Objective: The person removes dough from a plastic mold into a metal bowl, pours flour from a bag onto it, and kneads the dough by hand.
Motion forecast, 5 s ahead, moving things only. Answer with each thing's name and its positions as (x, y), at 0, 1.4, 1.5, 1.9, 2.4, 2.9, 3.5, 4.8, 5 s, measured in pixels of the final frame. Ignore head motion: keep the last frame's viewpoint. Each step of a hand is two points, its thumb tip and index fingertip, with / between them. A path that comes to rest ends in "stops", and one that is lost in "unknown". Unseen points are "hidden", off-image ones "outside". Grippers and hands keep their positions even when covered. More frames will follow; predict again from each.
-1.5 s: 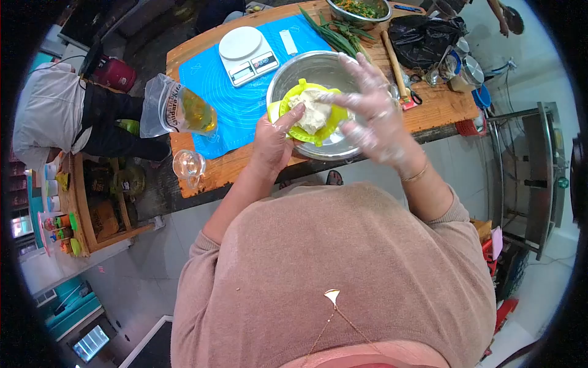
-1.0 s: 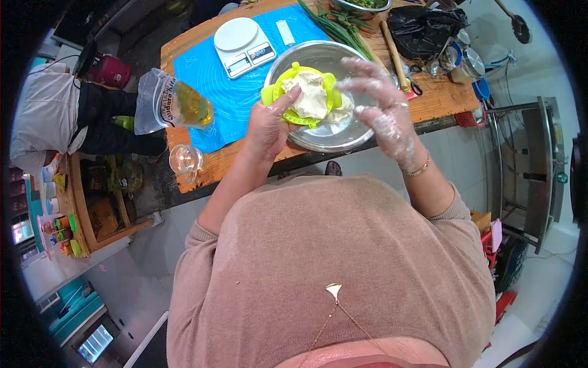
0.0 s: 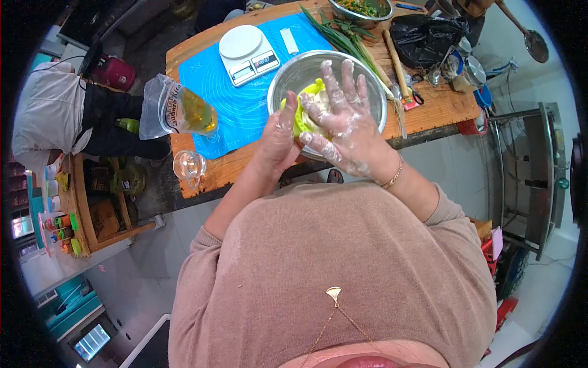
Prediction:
lime green plastic dumpling mold: (306, 110) (324, 125) (327, 127) (320, 109) (330, 107) (335, 95) (353, 93) (364, 83) (363, 86)
white dough: (315, 109) (324, 125) (327, 127) (321, 109) (331, 106) (336, 93) (355, 92) (365, 79) (366, 84)
left hand: (291, 92)/(313, 90) (323, 135)/(321, 100) (325, 134)/(322, 102) (312, 107)/(315, 89) (320, 93)/(318, 89) (321, 75)/(320, 78) (344, 80)/(340, 74) (367, 91)/(351, 68) (366, 99)/(353, 72)
right hand: (308, 135)/(307, 101) (329, 120)/(331, 93) (323, 108)/(330, 95) (327, 101)/(324, 95) (352, 91)/(333, 82) (359, 64)/(336, 65) (372, 75)/(351, 74) (380, 85)/(362, 68) (384, 88)/(365, 71)

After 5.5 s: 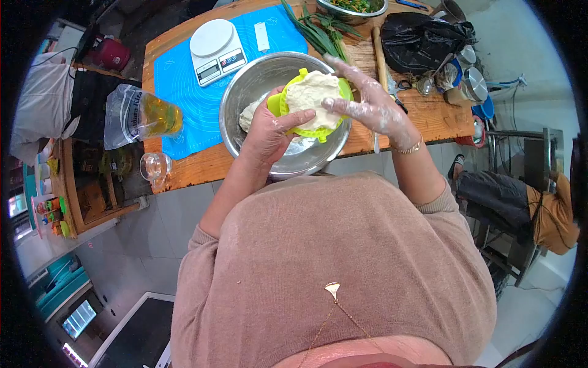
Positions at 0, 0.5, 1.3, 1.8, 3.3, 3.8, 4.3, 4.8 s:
lime green plastic dumpling mold: (311, 104) (322, 114) (310, 101) (297, 74) (299, 75) (299, 93) (263, 103) (235, 109)
white dough: (313, 100) (325, 113) (311, 98) hidden hidden (305, 90) (277, 100) (243, 110)
left hand: (312, 112)/(303, 87) (297, 92)/(304, 87) (277, 79)/(301, 78) (303, 99)/(298, 92) (301, 96)/(301, 85) (257, 101)/(271, 86) (253, 118)/(263, 96) (217, 127)/(227, 105)
right hand: (329, 98)/(328, 66) (358, 85)/(344, 70) (330, 113)/(326, 81) (340, 73)/(315, 80) (317, 101)/(315, 82) (344, 80)/(330, 78) (296, 95)/(285, 55) (257, 125)/(250, 87)

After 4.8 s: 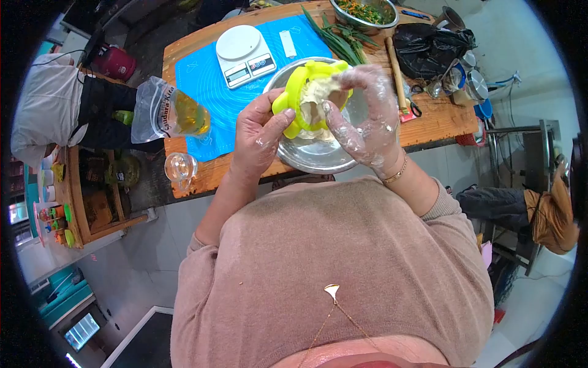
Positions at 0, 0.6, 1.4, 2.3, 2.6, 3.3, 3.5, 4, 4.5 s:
lime green plastic dumpling mold: (306, 97) (284, 96) (289, 103) (289, 103) (292, 111) (283, 87) (284, 86) (277, 72) (318, 113)
white dough: (317, 98) (273, 106) (268, 129) (281, 125) (299, 137) (313, 126) (287, 116) (287, 116) hidden
left hand: (289, 112)/(295, 93) (253, 114)/(264, 95) (243, 115)/(260, 98) (255, 123)/(262, 111) (262, 129)/(266, 122) (222, 86)/(246, 75) (235, 88)/(251, 77) (255, 88)/(261, 75) (298, 99)/(312, 100)
right hand: (329, 112)/(333, 75) (289, 122)/(286, 86) (276, 146)/(271, 112) (295, 143)/(290, 112) (298, 146)/(299, 114) (313, 108)/(322, 103) (307, 93)/(308, 69) (312, 109)/(316, 102) (350, 104)/(340, 106)

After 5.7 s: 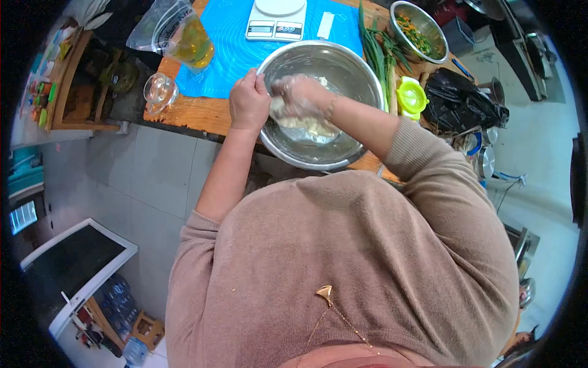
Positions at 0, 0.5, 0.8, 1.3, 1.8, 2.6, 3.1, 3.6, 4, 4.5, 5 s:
white dough: (301, 118) (314, 118) (314, 111) (324, 111) (329, 111) (316, 123) (310, 111) (315, 108) (310, 114) (314, 130) (308, 112)
large metal mixing bowl: (320, 105) (323, 110) (323, 109) (333, 112) (330, 113) (314, 105) (316, 104) (315, 105) (316, 105) (314, 104) (317, 99)
left hand: (261, 76)/(257, 73) (269, 76)/(268, 74) (269, 78)/(266, 75) (282, 73)/(276, 68) (276, 91)/(272, 86) (274, 56)/(275, 52) (272, 58)/(274, 54) (274, 58)/(274, 51) stops
right hand: (278, 113)/(277, 96) (322, 130)/(323, 120) (307, 102)/(310, 91) (321, 101)/(318, 96) (321, 85)/(320, 80) (312, 125)/(312, 122) (305, 75)/(307, 73) (339, 98)/(338, 86) (281, 94)/(283, 85) (312, 130)/(317, 124) (302, 77)/(313, 79)

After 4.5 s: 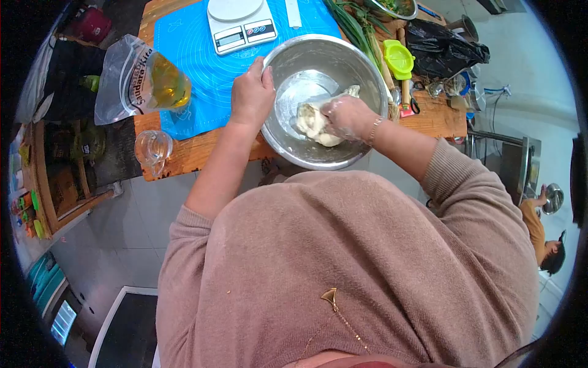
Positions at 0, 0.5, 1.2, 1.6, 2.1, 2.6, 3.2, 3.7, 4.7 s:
white dough: (320, 121) (305, 102) (308, 101) (305, 98) (315, 106) (365, 97) stops
large metal mixing bowl: (323, 102) (323, 97) (322, 97) (324, 99) (322, 99) (318, 100) (312, 95) stops
black plastic bag: (443, 50) (443, 50) (443, 50) (443, 50) (443, 50) (443, 50) (443, 50) (439, 53) (455, 40)
left hand: (269, 69)/(263, 60) (270, 66)/(264, 59) (271, 68)/(262, 59) (271, 69)/(263, 58) (271, 69)/(263, 59) (267, 60)/(248, 52) (417, 91)/(417, 83) (432, 106)/(428, 98) (462, 77)/(463, 63)
right hand: (329, 127)/(331, 119) (296, 76)/(304, 73) (318, 84)/(332, 90) (317, 125)/(321, 122) (308, 111)/(297, 97) (412, 101)/(410, 86) (494, 85)/(493, 78) (478, 68)/(487, 58) (499, 40)/(498, 41)

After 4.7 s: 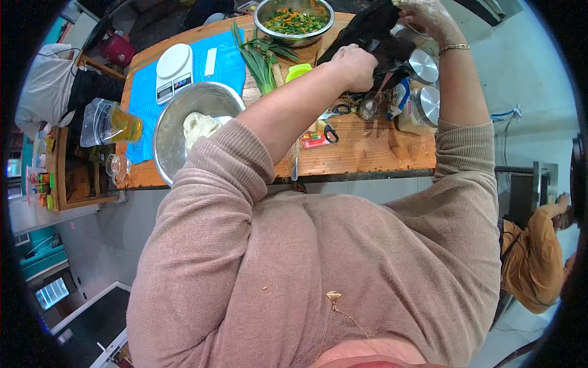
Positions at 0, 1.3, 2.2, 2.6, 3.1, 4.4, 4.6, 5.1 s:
black plastic bag: (372, 39) (386, 50) (370, 52) (372, 54) (375, 57) (359, 39) (360, 40) hidden
brown and clear flour bag: hidden hidden hidden (371, 62) (374, 56) (382, 36) (408, 30) (271, 91)
left hand: (370, 80)/(374, 61) (377, 58)/(361, 48) (349, 58)/(329, 25) (347, 62)/(327, 29) (351, 67)/(331, 33) (359, 69)/(334, 32) (348, 43)/(325, 22) (210, 113)/(299, 66)
right hand: outside/(400, 3) (401, 59)/(401, 60) (371, 55)/(372, 49) (384, 61)/(388, 59) (384, 58)/(384, 54) (415, 1)/(414, 1) outside outside

